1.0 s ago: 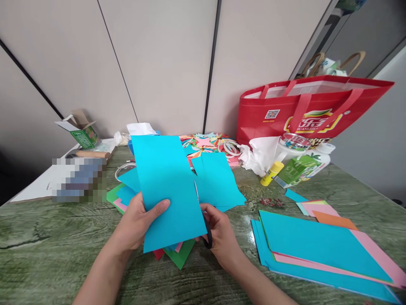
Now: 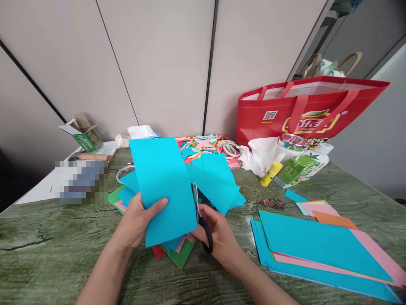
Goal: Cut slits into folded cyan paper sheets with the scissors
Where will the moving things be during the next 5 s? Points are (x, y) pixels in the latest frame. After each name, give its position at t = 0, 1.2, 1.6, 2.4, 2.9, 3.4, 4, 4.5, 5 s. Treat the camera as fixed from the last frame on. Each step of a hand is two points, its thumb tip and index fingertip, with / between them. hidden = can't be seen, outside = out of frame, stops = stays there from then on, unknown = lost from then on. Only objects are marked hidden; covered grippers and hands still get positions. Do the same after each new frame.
black-handled scissors: (201, 217) (205, 218) (206, 217) (232, 193) (255, 187) (207, 202) (207, 199) (220, 220) (234, 201)
narrow cyan paper sheet: (164, 191) (169, 197) (171, 198) (198, 177) (192, 179) (192, 179) (192, 179) (164, 220) (180, 208)
left hand: (165, 197)/(162, 179) (172, 203)/(171, 186) (173, 203)/(169, 183) (171, 192)/(172, 183) (177, 196)/(186, 192) (171, 191)/(183, 189) (172, 192)/(183, 193) (148, 184)/(175, 184) (173, 197)/(165, 180)
right hand: (192, 224)/(190, 218) (190, 234)/(188, 214) (191, 229)/(190, 216) (217, 195)/(222, 191) (239, 187)/(249, 179) (215, 204)/(209, 202) (217, 203)/(210, 200) (211, 213)/(214, 221) (219, 198)/(225, 196)

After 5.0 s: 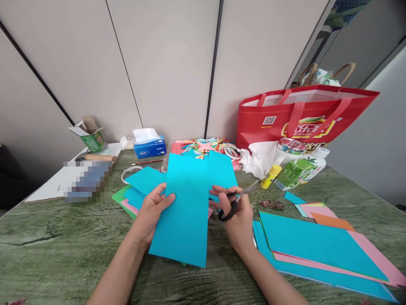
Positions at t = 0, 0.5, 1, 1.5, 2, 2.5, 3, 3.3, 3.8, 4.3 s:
black-handled scissors: (236, 200) (224, 204) (222, 199) (206, 194) stops
narrow cyan paper sheet: (184, 206) (187, 217) stops
left hand: (178, 195)/(170, 180) (183, 202)/(183, 202) (179, 197)/(179, 197) (176, 198)/(175, 199) (176, 199)/(173, 204) stops
right hand: (221, 197)/(227, 196) (210, 202)/(218, 200) (209, 201)/(211, 196) (194, 223)/(190, 202) (195, 222)/(191, 203) (194, 222)/(191, 204) (195, 225)/(190, 202) (195, 222)/(191, 203) (194, 221)/(192, 205) (195, 220)/(195, 215)

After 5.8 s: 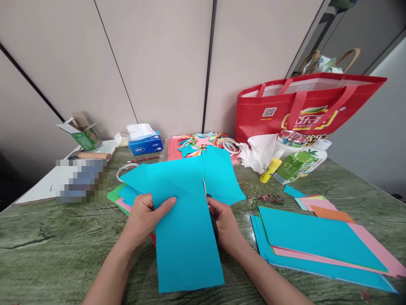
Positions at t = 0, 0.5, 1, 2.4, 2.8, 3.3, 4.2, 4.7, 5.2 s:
black-handled scissors: (207, 200) (206, 197) (206, 197) (207, 198) (218, 200) (227, 193) (223, 191) (251, 188) (238, 189)
narrow cyan paper sheet: (183, 220) (182, 220) (182, 221) (182, 221) (183, 211) (198, 175) (209, 180) (219, 203) (219, 203)
large creased cyan paper sheet: (134, 179) (134, 179) (134, 179) (134, 179) (134, 179) (134, 179) (153, 183) (159, 166) (197, 170)
left hand: (173, 201)/(170, 208) (173, 200)/(170, 206) (174, 201)/(170, 209) (175, 201)/(171, 209) (173, 199)/(171, 202) (163, 186)/(160, 181) (165, 202)/(169, 181) (154, 197)/(156, 172) (162, 186)/(155, 168)
right hand: (193, 218)/(198, 215) (191, 222)/(190, 204) (192, 224)/(194, 213) (192, 220)/(193, 215) (205, 200)/(207, 206) (215, 193)/(219, 188) (225, 200)/(223, 188) (241, 187)/(249, 180) (224, 187)/(228, 179)

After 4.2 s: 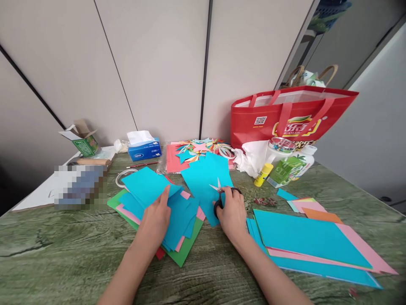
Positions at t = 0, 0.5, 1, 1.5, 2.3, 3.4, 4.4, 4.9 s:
black-handled scissors: (220, 195) (246, 191) (233, 192) (233, 198) (225, 209) (224, 196) (227, 193) (224, 195)
narrow cyan paper sheet: (206, 184) (222, 203) stops
large creased cyan paper sheet: (154, 187) (161, 171) (194, 175) (214, 179) (232, 184) (185, 198) (179, 190) (173, 182)
left hand: (164, 206)/(168, 186) (154, 201)/(157, 177) (162, 190)/(156, 174) (181, 209)/(187, 196) (198, 224)/(208, 216) (161, 200)/(166, 196) (158, 195)/(161, 185) (153, 192)/(154, 189)
right hand: (222, 204)/(220, 192) (237, 191)/(244, 184) (220, 190)/(224, 183) (224, 193)/(230, 176) (216, 194)/(216, 188) (212, 194)/(216, 187) (215, 192)/(219, 188) (213, 195)/(217, 189)

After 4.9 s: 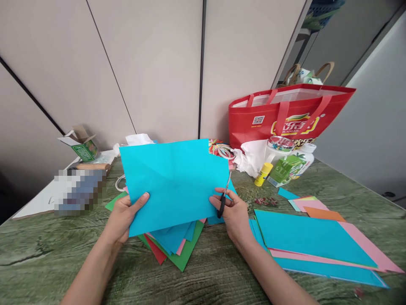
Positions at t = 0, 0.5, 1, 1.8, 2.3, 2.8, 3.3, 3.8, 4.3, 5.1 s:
black-handled scissors: (224, 197) (232, 193) (190, 230) (194, 233) stops
large creased cyan paper sheet: (172, 185) (175, 174) (149, 157) (168, 161) (167, 162) (168, 163) (168, 164) stops
left hand: (152, 195)/(154, 193) (151, 196)/(154, 185) (144, 189)/(143, 178) (155, 199)/(161, 192) (154, 200)/(156, 187) (154, 200)/(156, 186) (155, 199)/(157, 187) (155, 199)/(158, 188) (157, 199)/(159, 190) (156, 199)/(158, 192)
right hand: (213, 197)/(217, 190) (221, 192)/(224, 186) (182, 246)/(180, 232) (183, 246)/(181, 230) (183, 246)/(182, 230) (182, 245)/(182, 230) (182, 245)/(183, 231) (181, 242)/(182, 230) (181, 244)/(183, 231) (180, 247)/(181, 232)

